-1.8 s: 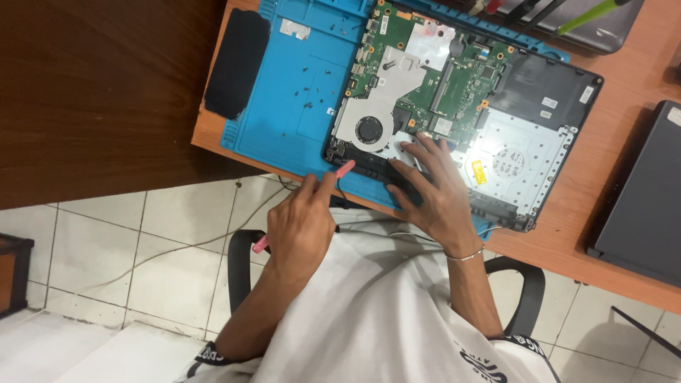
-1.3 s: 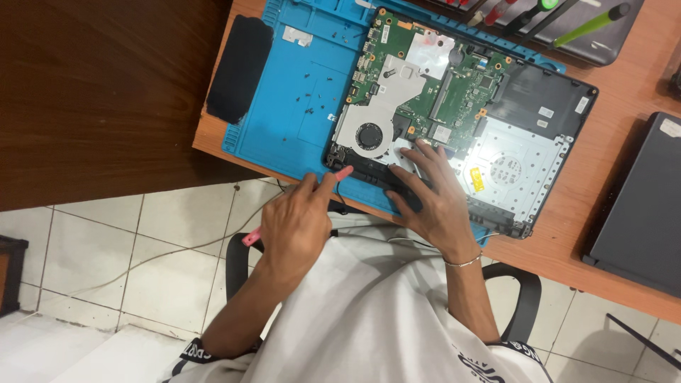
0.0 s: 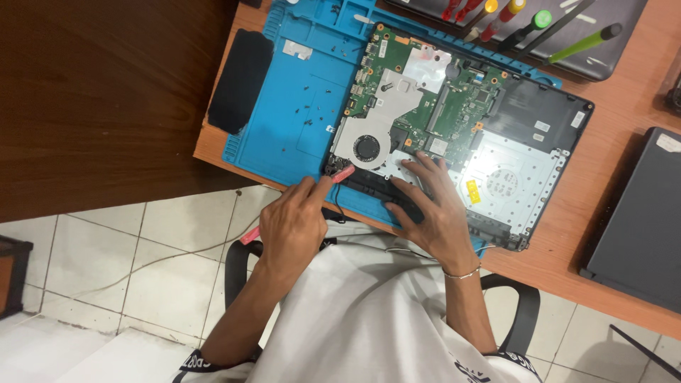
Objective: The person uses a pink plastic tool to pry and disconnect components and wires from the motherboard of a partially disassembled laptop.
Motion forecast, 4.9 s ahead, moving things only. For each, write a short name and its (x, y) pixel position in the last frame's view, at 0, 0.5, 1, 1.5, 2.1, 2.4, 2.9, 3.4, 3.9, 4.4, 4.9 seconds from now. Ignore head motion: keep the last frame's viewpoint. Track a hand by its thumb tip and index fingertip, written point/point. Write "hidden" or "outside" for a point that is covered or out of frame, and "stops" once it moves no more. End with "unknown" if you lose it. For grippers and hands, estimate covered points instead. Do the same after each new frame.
pink plastic toothbrush tool: (298, 203) (291, 214) (299, 201) (294, 205) (295, 205) (290, 207) (282, 213) (279, 214) (283, 217) (285, 203) (282, 209)
left hand: (307, 204)/(320, 181) (303, 212)/(313, 187) (308, 197)/(317, 177) (305, 199)/(313, 177) (305, 198)/(311, 176) (298, 200)/(304, 184) (293, 208)/(299, 193) (292, 208)/(296, 192) (296, 202)/(298, 189) (298, 192)/(301, 180) (298, 192)/(301, 181)
right hand: (390, 207)/(394, 181) (381, 201)/(382, 170) (366, 199)/(363, 169) (366, 199)/(363, 169) (366, 199)/(362, 168) stops

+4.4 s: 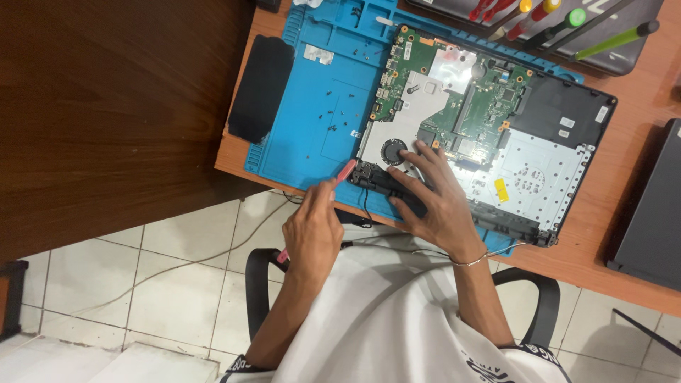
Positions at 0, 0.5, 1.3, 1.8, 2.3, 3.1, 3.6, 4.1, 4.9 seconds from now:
pink plastic toothbrush tool: (317, 210) (315, 216) (324, 187) (330, 177) (328, 184) (333, 150) (321, 150) (331, 136) (341, 117)
left hand: (329, 198)/(331, 185) (330, 198)/(332, 186) (335, 174)/(336, 164) (344, 160)/(344, 148) (340, 169)/(342, 158) (348, 136)/(352, 124) (337, 137)/(340, 126) (344, 118)/(347, 109) (355, 99)/(355, 92)
right hand: (394, 200)/(389, 170) (395, 199)/(391, 170) (396, 200)/(391, 170) (394, 200)/(391, 169) (395, 199)/(392, 168) (394, 167)/(395, 133) (393, 153)/(397, 117) (390, 142)/(396, 106) (394, 125)/(407, 84)

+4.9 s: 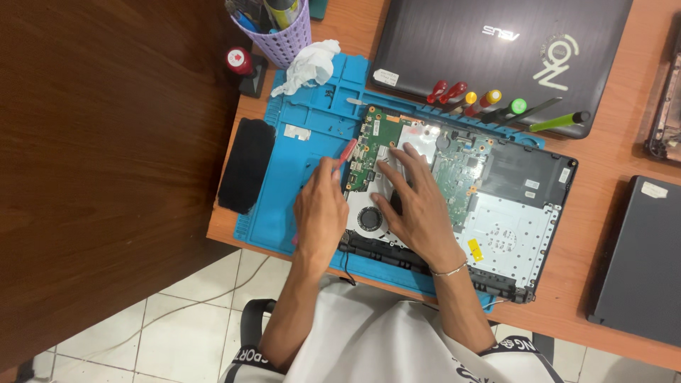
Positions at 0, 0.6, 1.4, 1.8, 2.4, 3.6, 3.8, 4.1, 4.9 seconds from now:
pink plastic toothbrush tool: (325, 193) (327, 166) (331, 155) (327, 151) (329, 148) (333, 141) (335, 139) (339, 109) (339, 97)
left hand: (336, 175)/(336, 169) (339, 148)/(337, 144) (345, 134)/(343, 132) (340, 131)/(338, 130) (341, 139)/(341, 129) (348, 132)/(352, 120) (345, 135)/(357, 116) (346, 117)/(370, 98) (344, 107)/(372, 94)
right hand: (373, 198)/(380, 162) (374, 196)/(379, 160) (376, 192)/(382, 157) (375, 192)/(381, 157) (375, 193)/(382, 157) (376, 192)/(383, 156) (380, 193)/(389, 156) (401, 189)/(415, 148) (405, 191)/(418, 150)

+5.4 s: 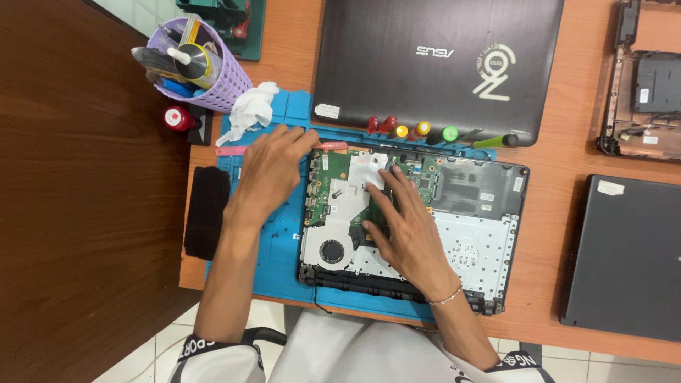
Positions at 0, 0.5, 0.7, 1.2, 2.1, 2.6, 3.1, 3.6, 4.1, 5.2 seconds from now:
pink plastic toothbrush tool: (282, 148) (288, 144) (295, 145) (273, 144) (276, 134) (284, 144) (268, 171) (268, 178) (278, 197) (291, 204)
left hand: (290, 153)/(308, 139) (304, 149)/(319, 136) (308, 149)/(324, 137) (287, 147)/(299, 140) (284, 146)/(307, 131) (305, 144)/(312, 139) (283, 160)/(285, 157) (281, 167)/(285, 163) (288, 185)/(290, 180) (297, 185)/(296, 181)

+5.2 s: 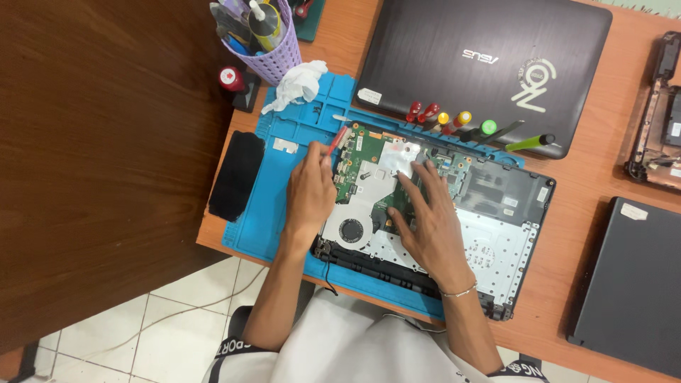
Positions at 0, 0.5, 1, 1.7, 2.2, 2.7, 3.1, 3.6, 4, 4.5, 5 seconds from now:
pink plastic toothbrush tool: (318, 176) (316, 176) (299, 229) (293, 236) (302, 228) (312, 220) (310, 206) (318, 192) (328, 183) (331, 169) (355, 168)
left hand: (327, 158)/(327, 154) (326, 157)/(325, 155) (310, 211)/(310, 208) (303, 224)/(305, 212) (314, 218)/(316, 208) (321, 209)/(324, 198) (321, 199)/(328, 187) (328, 187)/(335, 171) (333, 172)/(342, 159) (340, 160)/(349, 144) (366, 166)/(377, 152)
right hand: (391, 212)/(399, 174) (391, 211)/(398, 174) (391, 212)/(400, 176) (389, 212)/(397, 177) (390, 211)/(399, 177) (390, 211)/(399, 176) (390, 211)/(399, 174) (391, 212)/(401, 173) (391, 212)/(401, 173) (393, 211)/(404, 173) (403, 222)/(419, 181)

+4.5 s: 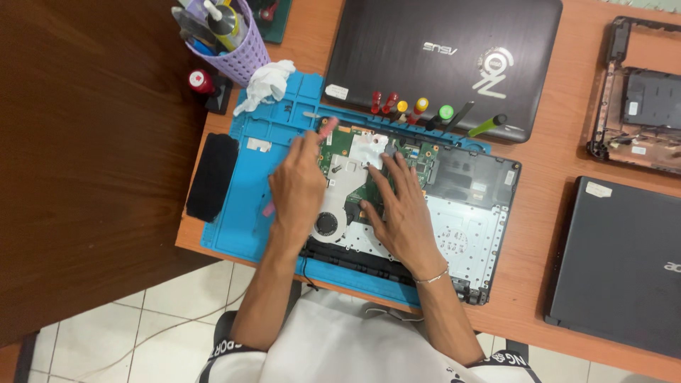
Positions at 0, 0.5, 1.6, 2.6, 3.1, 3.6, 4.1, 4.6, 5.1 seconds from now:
pink plastic toothbrush tool: (301, 166) (324, 164) (354, 182) (360, 200) (356, 206) (359, 204) (357, 206) stops
left hand: (309, 157)/(316, 141) (335, 161)/(344, 147) (362, 177)/(370, 163) (368, 193)/(379, 176) (368, 198)/(376, 181) (370, 196)/(379, 180) (366, 201)/(373, 183) (365, 206)/(373, 184) (361, 208)/(371, 185)
right hand: (364, 204)/(371, 166) (374, 214)/(386, 173) (409, 212)/(423, 172) stops

